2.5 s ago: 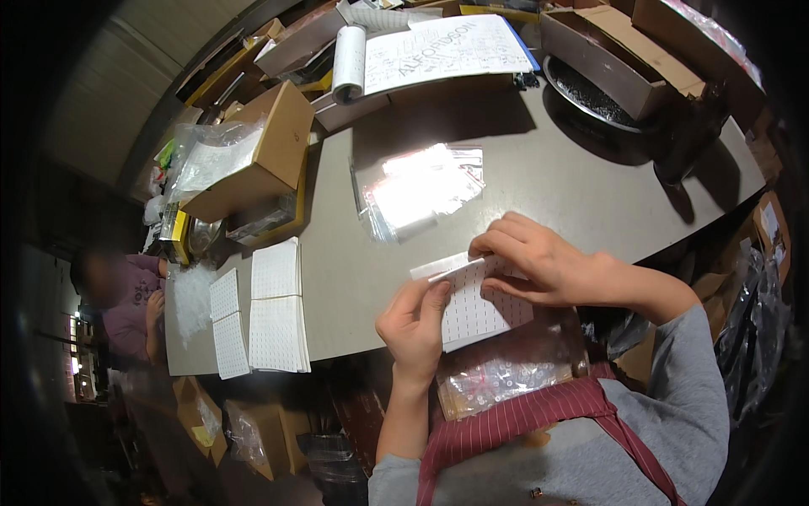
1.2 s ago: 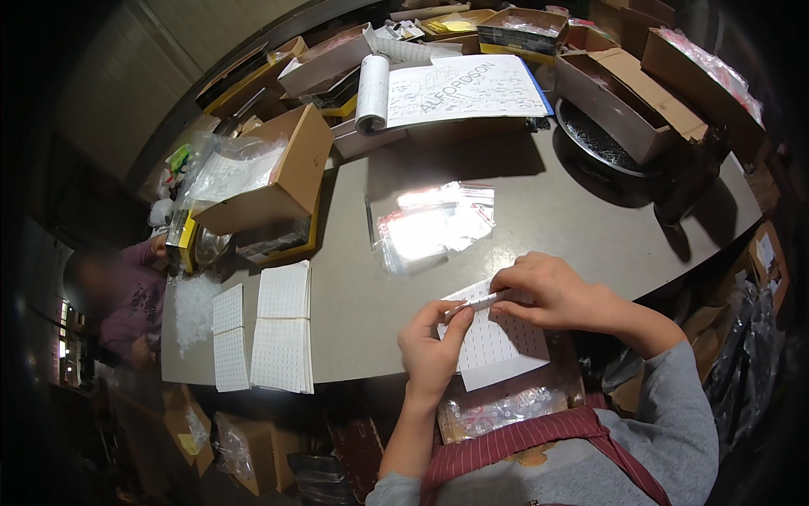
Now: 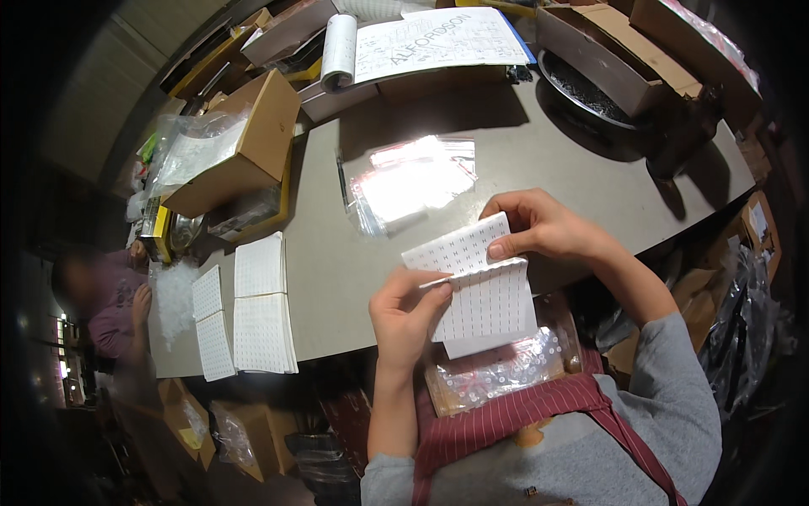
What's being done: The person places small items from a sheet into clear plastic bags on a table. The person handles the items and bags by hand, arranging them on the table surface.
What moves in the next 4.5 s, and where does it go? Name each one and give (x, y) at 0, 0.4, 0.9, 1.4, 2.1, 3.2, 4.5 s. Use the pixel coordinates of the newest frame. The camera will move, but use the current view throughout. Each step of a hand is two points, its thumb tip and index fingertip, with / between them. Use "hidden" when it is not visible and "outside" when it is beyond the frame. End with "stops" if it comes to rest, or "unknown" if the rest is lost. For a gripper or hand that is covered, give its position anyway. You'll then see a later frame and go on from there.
white sticker sheet: (480, 291) (492, 304) (493, 302) (488, 293) (474, 293) (475, 298) (481, 296)
left hand: (448, 286)/(445, 275) (458, 302)/(457, 290) (456, 288)/(460, 272) (452, 275)/(457, 260) (436, 271)/(436, 259) stops
right hand: (492, 252)/(484, 236) (506, 265)/(502, 253) (508, 267)/(509, 261) (509, 246)/(502, 229) (457, 183)/(460, 180) (476, 183)/(477, 165) (491, 236)/(477, 220)

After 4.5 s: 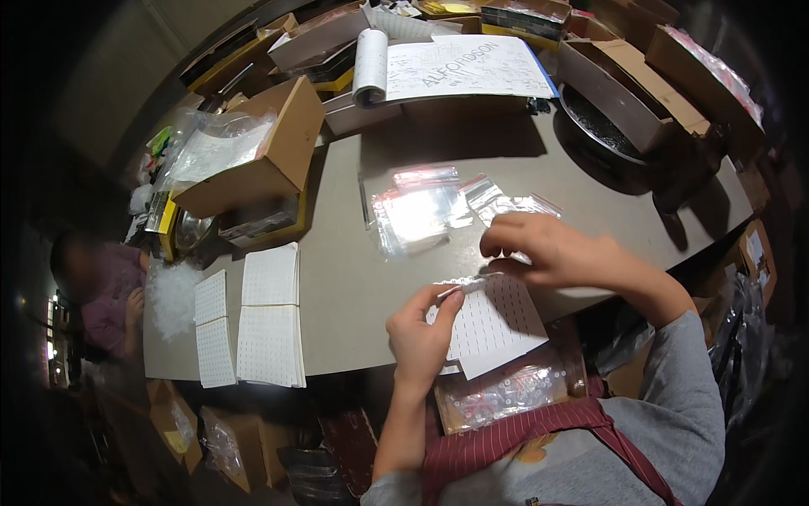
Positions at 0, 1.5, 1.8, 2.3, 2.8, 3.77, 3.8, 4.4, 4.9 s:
white sticker sheet: (493, 321) (465, 329) (459, 326) (429, 326) (440, 322) (442, 322) (443, 322) (423, 323) (454, 330)
small clear zip bag: (482, 197) (482, 197) (482, 197) (482, 197) (485, 205) (489, 169) (491, 168) (496, 190) (501, 186)
small clear zip bag: hidden (510, 231) (510, 231) (513, 324) (515, 321) (515, 321) (515, 321) (515, 321) (539, 380)
small clear zip bag: hidden hidden hidden hidden (549, 302) (549, 302) (549, 302) (549, 302) (560, 377)
left hand: (450, 298)/(450, 290) (404, 307)/(403, 301) (396, 305)/(395, 303) (375, 307)/(379, 301) (383, 301)/(385, 300) (390, 305)/(388, 298) (391, 304)/(388, 297) (368, 304)/(375, 288) (397, 302)/(397, 297)
right hand: (504, 264)/(492, 248) (531, 288)/(541, 270) (525, 228)/(522, 217) (527, 306)/(519, 257) (520, 221)/(506, 201) (480, 176)/(490, 168) (481, 172)/(492, 168) (512, 180)/(495, 190) (575, 390)/(542, 371)

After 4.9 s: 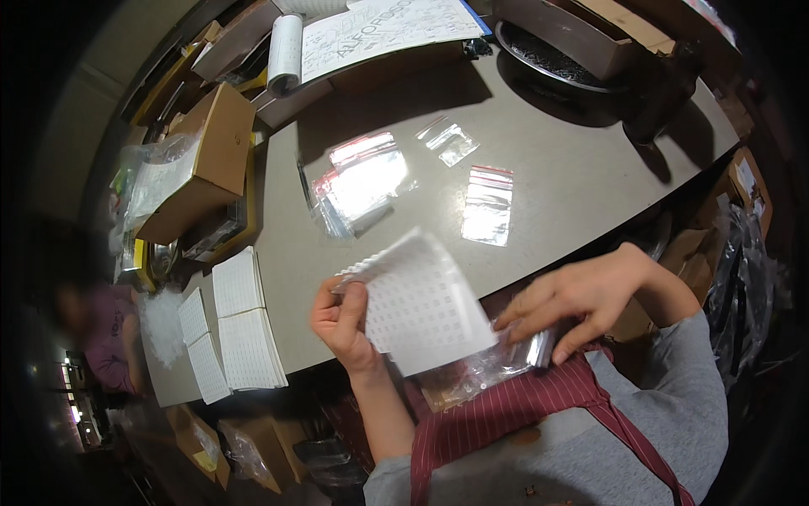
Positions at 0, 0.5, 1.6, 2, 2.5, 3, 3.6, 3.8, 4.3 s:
white sticker sheet: (418, 304) (444, 288) (448, 289) (447, 288) (449, 292) (453, 292) (458, 301) (457, 302) (457, 293)
small clear zip bag: (488, 205) (488, 205) (484, 198) (496, 199) (475, 165) (514, 180) (517, 182) (517, 182) (525, 183)
small clear zip bag: (536, 344) (511, 342) hidden hidden hidden hidden hidden hidden hidden
left hand: (353, 284)/(353, 279) (398, 277)/(394, 271) (400, 274)/(396, 271) (404, 275)/(399, 270) (405, 278)/(401, 271) (407, 277)/(402, 272) (420, 285)/(416, 277) stops
right hand: (557, 356)/(518, 337) (533, 332)/(510, 319) (487, 191)/(486, 175) (487, 186)/(498, 166) (472, 165)/(469, 156) (508, 193)/(492, 163) (455, 252)/(443, 237) (467, 254)/(448, 240) (535, 190)/(534, 181)

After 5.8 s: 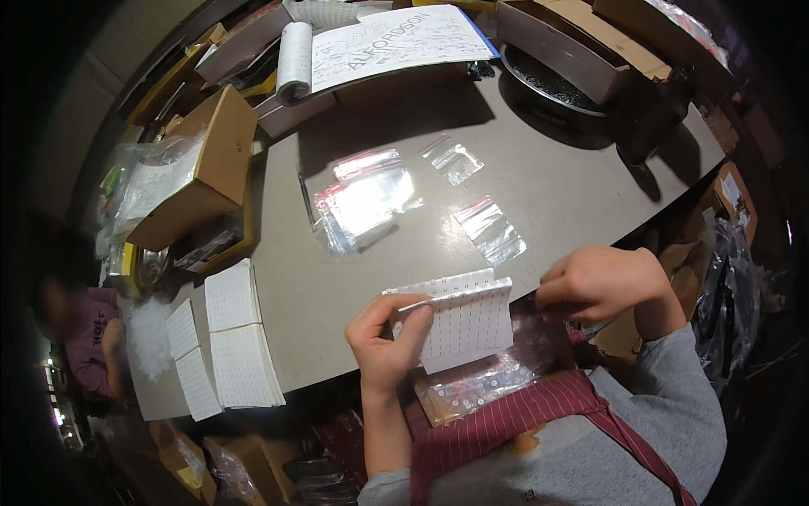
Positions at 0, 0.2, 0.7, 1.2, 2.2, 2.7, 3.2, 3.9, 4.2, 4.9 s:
small clear zip bag: (489, 230) (489, 230) (489, 230) (489, 230) (494, 229) (465, 227) (466, 210) stops
right hand: (557, 317)/(545, 301) (504, 296)/(484, 275) (473, 293)/(462, 275) (498, 231)/(493, 216) (496, 220)/(504, 202) (475, 201)/(502, 200) (453, 286)/(444, 269) (514, 242)/(510, 229) (507, 227)/(505, 210) (463, 306)/(457, 293)

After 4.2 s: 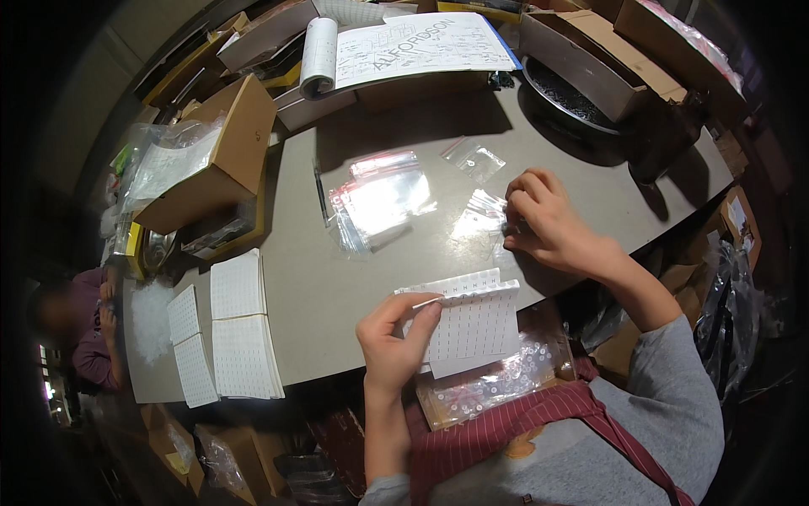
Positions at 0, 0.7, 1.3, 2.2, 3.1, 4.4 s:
white sticker sheet: (470, 321) (470, 336) (470, 324) (465, 319) (428, 331) (462, 311)
small clear zip bag: (478, 216) (478, 216) (478, 216) (478, 216) (485, 252) (463, 198)
left hand: (433, 310)/(433, 302) (434, 305)/(430, 297) (428, 303)/(424, 297) (424, 305)/(422, 297) (352, 314)/(358, 303) (417, 293)/(416, 286)
right hand: (515, 237)/(515, 220) (470, 312)/(465, 299) (525, 243)/(522, 232) (497, 193)/(494, 181) (510, 251)/(477, 230) (512, 188)/(497, 160)

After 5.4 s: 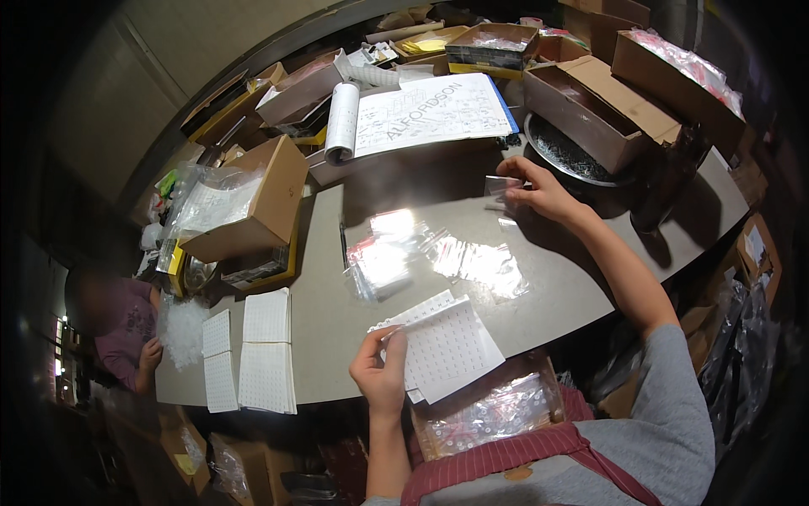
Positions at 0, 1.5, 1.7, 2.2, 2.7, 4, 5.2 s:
white sticker sheet: (446, 347) (451, 353) (455, 352) (451, 351) (458, 356) (496, 372) (488, 378)
small clear zip bag: (503, 276) (503, 276) (475, 279) (516, 264) stops
small clear zip bag: (478, 263) (478, 263) (478, 263) (454, 261) (471, 281) (470, 282) (466, 285)
left hand: (398, 339)/(397, 331) (409, 335)/(409, 329) (412, 336)/(411, 330) (410, 337)/(410, 331) (417, 339)/(417, 331) (449, 342)/(464, 333) (452, 344)/(458, 342)
right hand: (507, 195)/(499, 175) (464, 250)/(463, 241) (490, 236)/(482, 239) (466, 252)/(476, 242) (488, 276)/(482, 273) (475, 338)/(463, 327) (467, 331)/(458, 315)

